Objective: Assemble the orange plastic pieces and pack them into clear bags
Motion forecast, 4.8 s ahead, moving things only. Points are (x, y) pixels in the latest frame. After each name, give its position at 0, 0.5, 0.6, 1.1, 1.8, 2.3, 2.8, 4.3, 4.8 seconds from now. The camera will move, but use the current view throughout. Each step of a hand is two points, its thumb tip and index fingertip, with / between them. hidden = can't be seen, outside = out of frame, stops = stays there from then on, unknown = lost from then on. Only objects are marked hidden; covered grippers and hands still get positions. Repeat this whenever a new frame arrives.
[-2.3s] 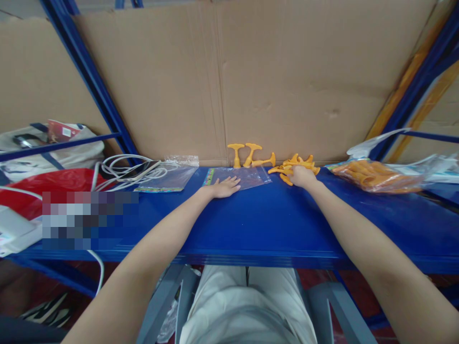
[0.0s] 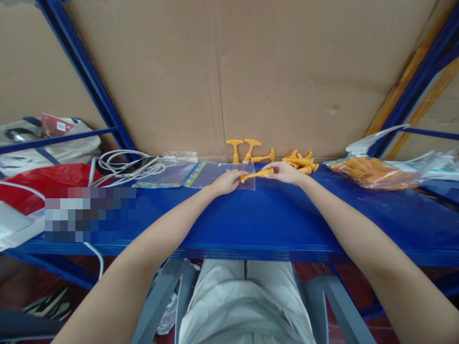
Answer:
clear plastic bag with colorful header: (220, 176) (219, 175) (219, 175) (229, 175) (231, 177) (239, 175) (252, 174) (242, 176) (240, 177)
orange T-shaped plastic handle: (257, 175) (258, 176) (260, 174) (251, 175) (241, 182) (246, 178) (242, 177) (236, 184) (233, 183)
left hand: (239, 180)/(249, 176) (238, 179)/(241, 182) (237, 177)/(241, 181) (245, 173)/(248, 176) (211, 167)/(208, 165) (211, 179)/(208, 182) (225, 172)/(223, 178) (239, 173)/(245, 167) (237, 174)/(241, 167)
right hand: (263, 175)/(260, 171) (266, 177)/(262, 174) (267, 175)/(263, 172) (258, 176)/(252, 172) (248, 190)/(247, 187) (254, 183)/(253, 183) (255, 182)/(251, 175) (242, 186)/(240, 183) (245, 185)/(241, 182)

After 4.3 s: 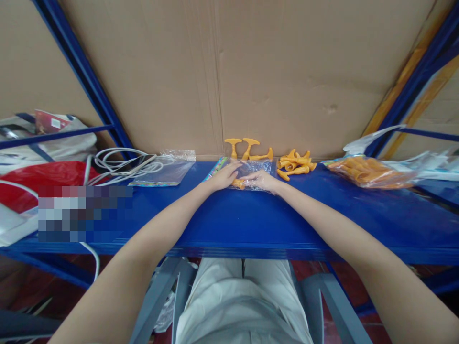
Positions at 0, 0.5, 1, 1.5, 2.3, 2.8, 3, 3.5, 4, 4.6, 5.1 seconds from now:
orange T-shaped plastic handle: (293, 172) (293, 172) (293, 172) (285, 173) (279, 175) (275, 177) (276, 176) (277, 175) (279, 171) (273, 171) (256, 175)
left hand: (237, 172)/(243, 166) (235, 173)/(239, 166) (227, 170)/(230, 167) (226, 169)/(230, 169) (227, 169)/(230, 169) (226, 169)/(230, 169) (226, 169)/(230, 169) (226, 169)/(230, 169) (227, 169)/(230, 167) (223, 166)/(221, 163) (235, 168)/(233, 165)
right hand: (240, 184)/(239, 182) (243, 184)/(239, 181) (290, 159)/(289, 160) (281, 173)/(283, 172) unknown

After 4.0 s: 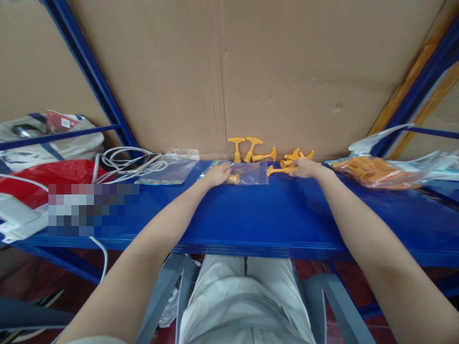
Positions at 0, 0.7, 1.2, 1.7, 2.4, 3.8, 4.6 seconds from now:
clear plastic bag with colorful header: (236, 173) (237, 173) (250, 177) (258, 178) (255, 177) (244, 172) (243, 173)
orange T-shaped plastic handle: (229, 179) (229, 179) (238, 182) (245, 185) (246, 183) (235, 178) (235, 178)
orange T-shaped plastic handle: (283, 170) (277, 170) (259, 174) (254, 173) (249, 170) (237, 167) (237, 167)
left hand: (230, 168)/(233, 166) (227, 165)/(224, 162) (238, 167)/(236, 164) (241, 163)/(244, 162) (245, 171)/(245, 170) (233, 168)/(234, 168) (232, 169)/(233, 167)
right hand: (290, 174)/(290, 172) (282, 173)/(282, 170) (266, 177)/(264, 175) (259, 177)/(259, 176) (259, 177)/(255, 172) (299, 172)/(291, 166) (295, 171)/(287, 165)

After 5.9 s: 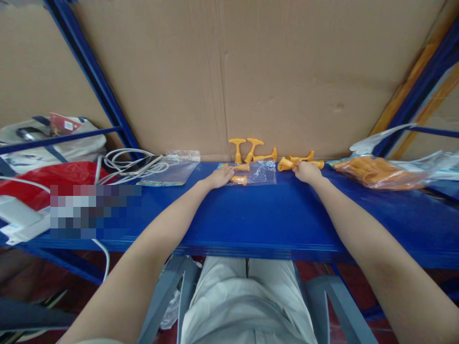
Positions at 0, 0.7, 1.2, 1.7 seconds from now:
orange flared plastic tube: (288, 165) (270, 174) (259, 175) (251, 179)
right hand: (294, 169)/(293, 167) (279, 172)/(272, 172) (267, 176)/(265, 176) (265, 181)/(262, 182)

